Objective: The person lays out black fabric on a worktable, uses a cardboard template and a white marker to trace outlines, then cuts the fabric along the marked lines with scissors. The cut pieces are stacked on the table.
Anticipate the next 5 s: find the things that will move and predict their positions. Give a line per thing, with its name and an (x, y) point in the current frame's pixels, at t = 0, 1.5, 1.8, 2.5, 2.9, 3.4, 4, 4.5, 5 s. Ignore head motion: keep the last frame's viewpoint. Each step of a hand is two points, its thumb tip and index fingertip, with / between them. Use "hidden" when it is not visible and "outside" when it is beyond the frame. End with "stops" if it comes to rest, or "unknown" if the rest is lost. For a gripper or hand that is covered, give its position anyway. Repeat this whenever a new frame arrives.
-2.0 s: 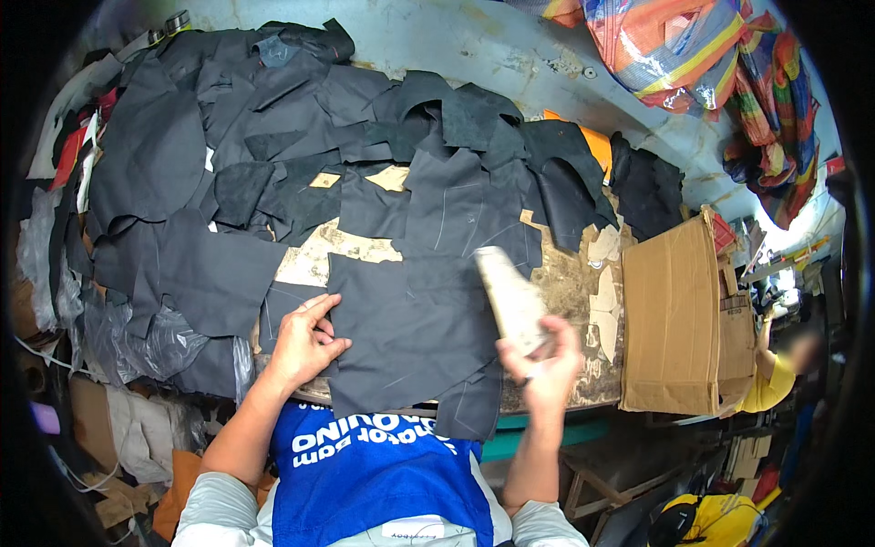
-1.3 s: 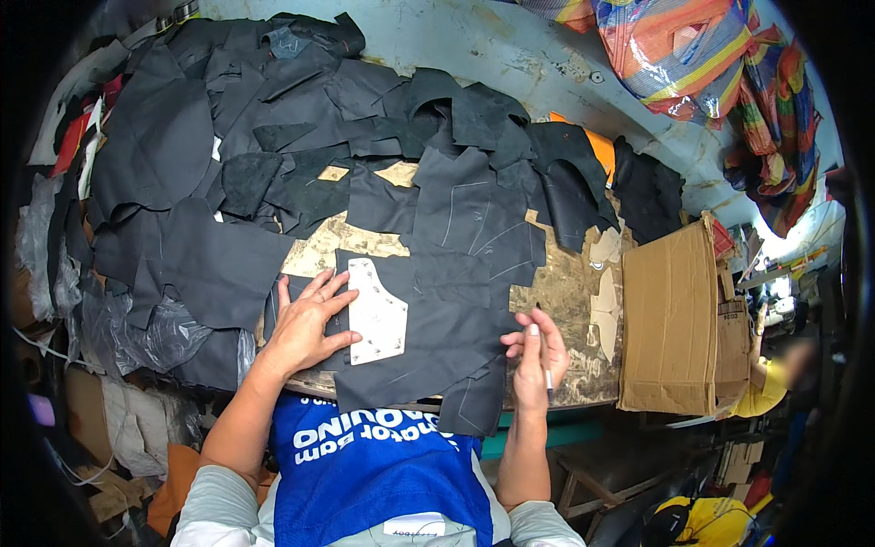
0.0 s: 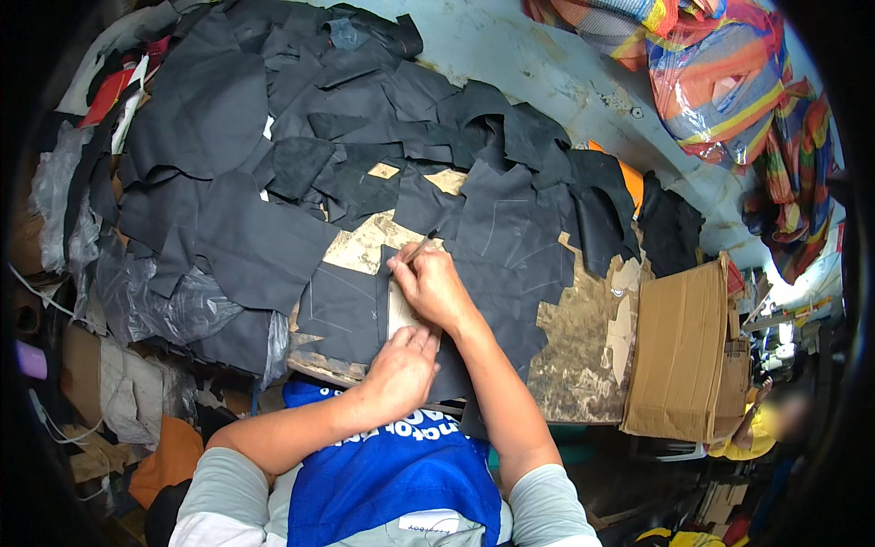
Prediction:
marking pen: (416, 252) (439, 370) (469, 396) (567, 359) (543, 360) (542, 365) (538, 359) (580, 389) (552, 385)
tapered white and brown cardboard template: (402, 309) (416, 306) (415, 309) (485, 335) (479, 338) (480, 335) (482, 335) (538, 328) (487, 364)
left hand: (432, 368)/(431, 335) (413, 338)/(417, 300) (409, 330)/(416, 300) (444, 417)/(450, 401) (479, 429)/(493, 374) (481, 426)/(492, 367) (486, 408)/(495, 357) (424, 317)/(425, 306) (468, 360)/(481, 330)
right hand: (390, 265)/(401, 269) (400, 365)/(401, 361) (446, 355)/(448, 345) (545, 324)/(549, 318) (527, 332)/(531, 324) (511, 357)/(530, 333) (515, 353)/(530, 330) (558, 362)/(577, 363) (522, 363)/(551, 357)

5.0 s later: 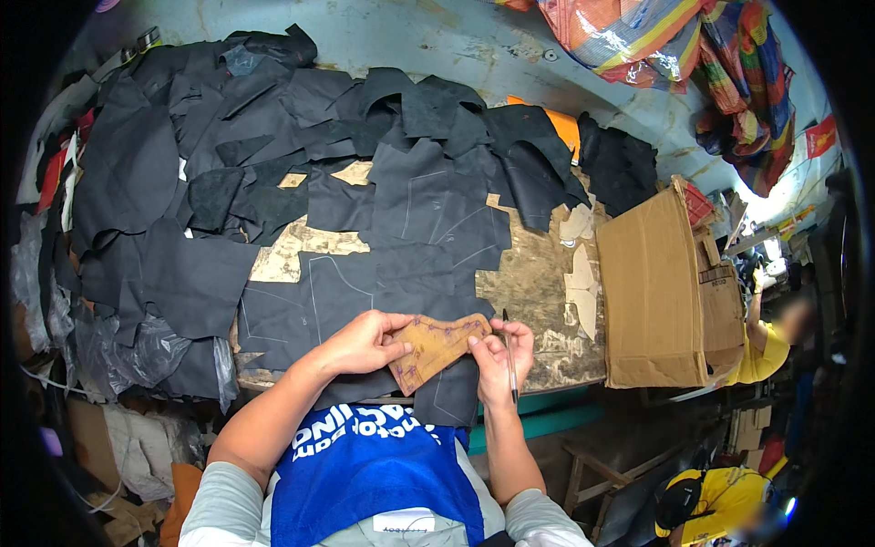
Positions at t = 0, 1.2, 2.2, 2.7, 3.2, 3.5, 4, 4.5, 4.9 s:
marking pen: (510, 356) (439, 317) (455, 286) (512, 283) (520, 328) (503, 328) (468, 327) (450, 315) (404, 309)
tapered white and brown cardboard template: (435, 347) (414, 332) (409, 327) (429, 320) (431, 320) (433, 332) (339, 283) (289, 269) (290, 264)
left hand: (411, 347)/(421, 314) (464, 419)/(456, 360) (450, 412)/(443, 352) (450, 403)/(440, 340) (455, 381)/(454, 333) (446, 327)/(442, 300) (330, 314)/(304, 268) (281, 283)/(258, 260) (277, 279)/(257, 260)
right hand: (472, 339)/(502, 326) (413, 326)/(416, 325) (428, 287)/(431, 292) (477, 291)/(479, 296) (492, 320)/(490, 325) (430, 359)/(439, 353) (429, 323)/(429, 321) (417, 310)/(418, 308) (368, 310)/(370, 306)

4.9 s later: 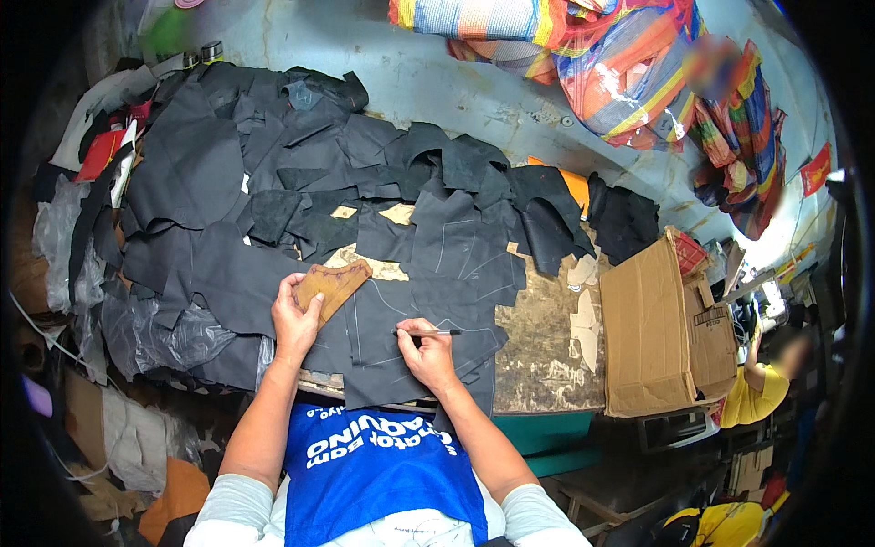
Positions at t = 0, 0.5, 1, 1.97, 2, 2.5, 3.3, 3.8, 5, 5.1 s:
marking pen: (432, 332) (445, 323) (542, 356) (587, 370) (586, 369) (605, 369) (605, 414) (603, 402) (495, 378) (495, 388)
tapered white and brown cardboard template: (330, 286) (332, 285) (549, 328) (598, 331) stops
two-lobed cardboard template: (585, 328) (585, 328) (585, 328) (585, 328) (585, 328) (590, 325) (606, 348) (599, 337) (538, 331) (538, 331)
squarish black fabric piece: (405, 328) (405, 328) (405, 328) (405, 328) (405, 328) (405, 328) (406, 338) (263, 263) (390, 304) (406, 317)
left hand: (320, 295)/(305, 275) (313, 295)/(299, 274) (383, 355)/(369, 320) (354, 342)/(345, 321) (355, 343)/(345, 321) unknown
right hand: (401, 330)/(403, 328) (412, 328)/(409, 328) (517, 350)/(527, 341) (581, 365)/(592, 361) (580, 364)/(591, 360) (609, 358)/(611, 353) (616, 386)/(614, 380) (613, 373)/(610, 368) (470, 370)/(457, 335) (482, 373)/(437, 337)

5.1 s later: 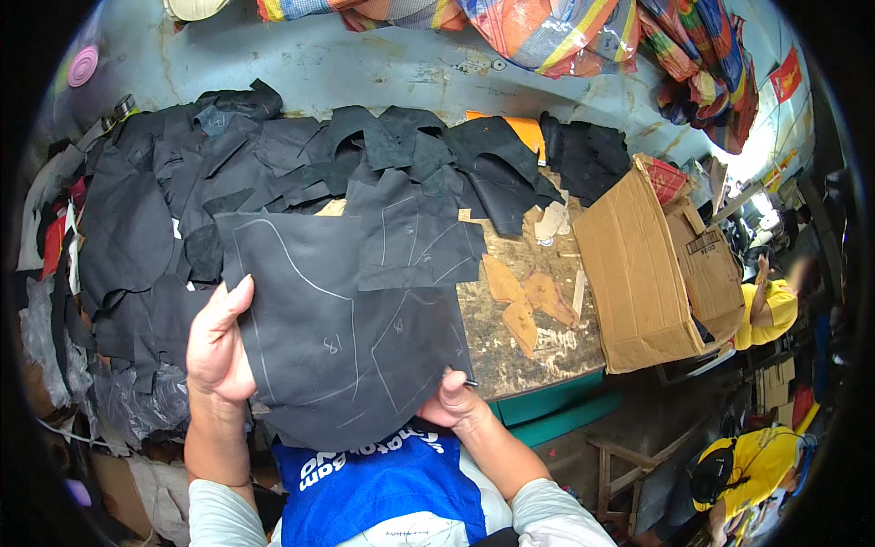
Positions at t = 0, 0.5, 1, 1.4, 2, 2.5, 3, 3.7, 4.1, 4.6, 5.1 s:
marking pen: (466, 383) (457, 349) (620, 325) (730, 294) (550, 284) (587, 280) (638, 274) (452, 392) (513, 315) (547, 266) (573, 293)
narrow cardboard strip template: (580, 293) (580, 293) (580, 293) (580, 293) (580, 293) (580, 293) (580, 293) (580, 293) (580, 293) (566, 282) (552, 272)
squarish black fabric piece: (349, 328) (377, 322) (565, 250) hidden hidden hidden hidden hidden hidden hidden hidden
small oblong black fabric piece: (375, 353) (375, 353) (375, 353) (375, 353) (368, 352) (440, 318) (637, 213) stops
large black fabric piece with traced outlines: (414, 235) (414, 235) (414, 235) (414, 235) (414, 235) (414, 235) (414, 235) (357, 315) (276, 319) (258, 302) (258, 302)
left hand: (241, 282)/(268, 256) (298, 286)/(320, 282) (346, 318)/(335, 291) (386, 375)/(369, 325) (363, 370)/(359, 329) (360, 361)/(360, 318) (310, 357)/(279, 316) (249, 288)/(272, 264) (313, 347)/(313, 283) (359, 405)/(347, 347) (394, 392)/(394, 357)
right hand: (443, 373)/(394, 337) (419, 323)/(420, 301) (601, 255)/(597, 255) (719, 251)/(750, 277) (546, 266)/(553, 261) (500, 303)/(516, 306) (611, 255)/(634, 249) (422, 363)/(440, 357) (497, 300)/(501, 302) (543, 261)/(555, 250) (563, 293)/(568, 285)

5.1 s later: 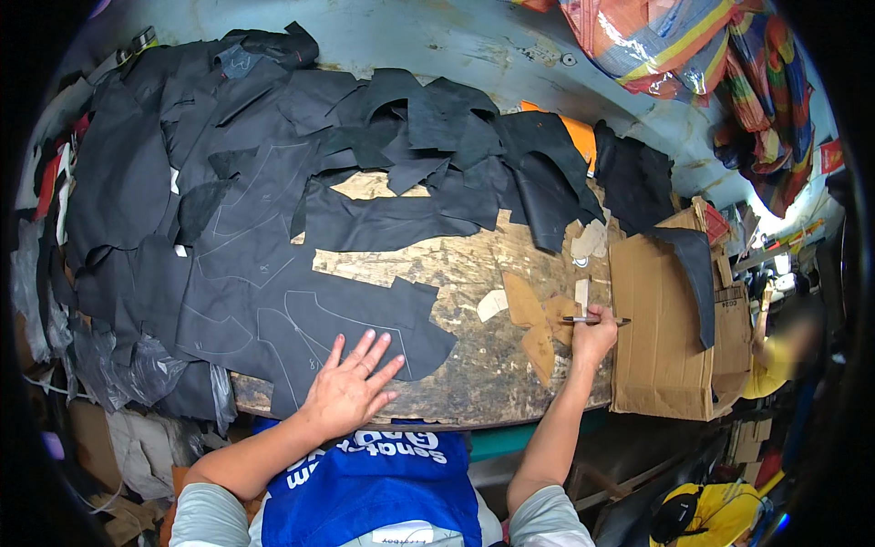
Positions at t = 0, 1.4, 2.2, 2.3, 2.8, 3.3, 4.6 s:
marking pen: (595, 320) (403, 275) (382, 274) (417, 277) (472, 295) (401, 312) (458, 319)
narrow cardboard strip template: (581, 297) (353, 297) (347, 297) (360, 300) (400, 311) hidden (346, 358)
left hand: (393, 397)/(400, 360) (415, 385)/(405, 321) (414, 387)/(405, 322) (410, 387)/(405, 319) (410, 347)/(409, 296) (428, 272)/(408, 294) (367, 406)/(368, 366)
right hand: (585, 318)/(592, 310) (372, 286)/(370, 284) (360, 282)/(364, 279) (393, 285)/(394, 281) (441, 292)/(441, 295) (366, 310)/(366, 304) (422, 308)/(423, 308)

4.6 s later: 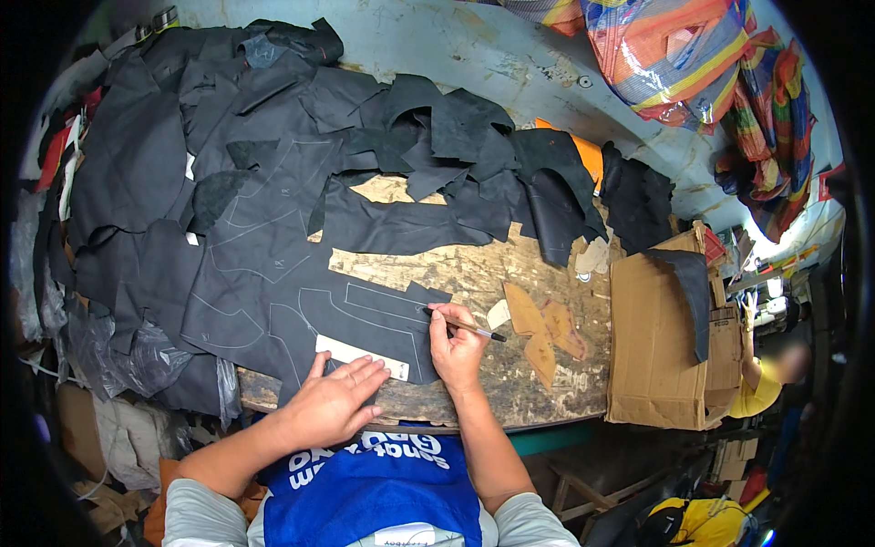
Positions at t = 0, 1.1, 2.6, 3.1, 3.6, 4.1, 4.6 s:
marking pen: (468, 325) (377, 433) (476, 343) (477, 343) (461, 341) (563, 338) (599, 349)
narrow cardboard strip template: (362, 358) hidden (444, 307) (446, 303) (452, 296) (560, 252) (604, 256)
long curved black fabric scrap: (405, 226) (398, 312) (353, 344) (359, 348) (368, 353) (379, 344) (382, 345)
left hand: (376, 408)/(378, 367) (379, 355)/(353, 210) (298, 365)/(299, 289) (383, 412)/(370, 352) (313, 361)/(309, 335) (276, 372)/(278, 270) (270, 388)/(271, 244)
right hand: (433, 313)/(434, 313) (374, 393)/(364, 374) (454, 323)/(457, 321) (456, 320)/(457, 317) (463, 325)/(464, 314) (562, 305)/(568, 295) (607, 311)/(609, 304)

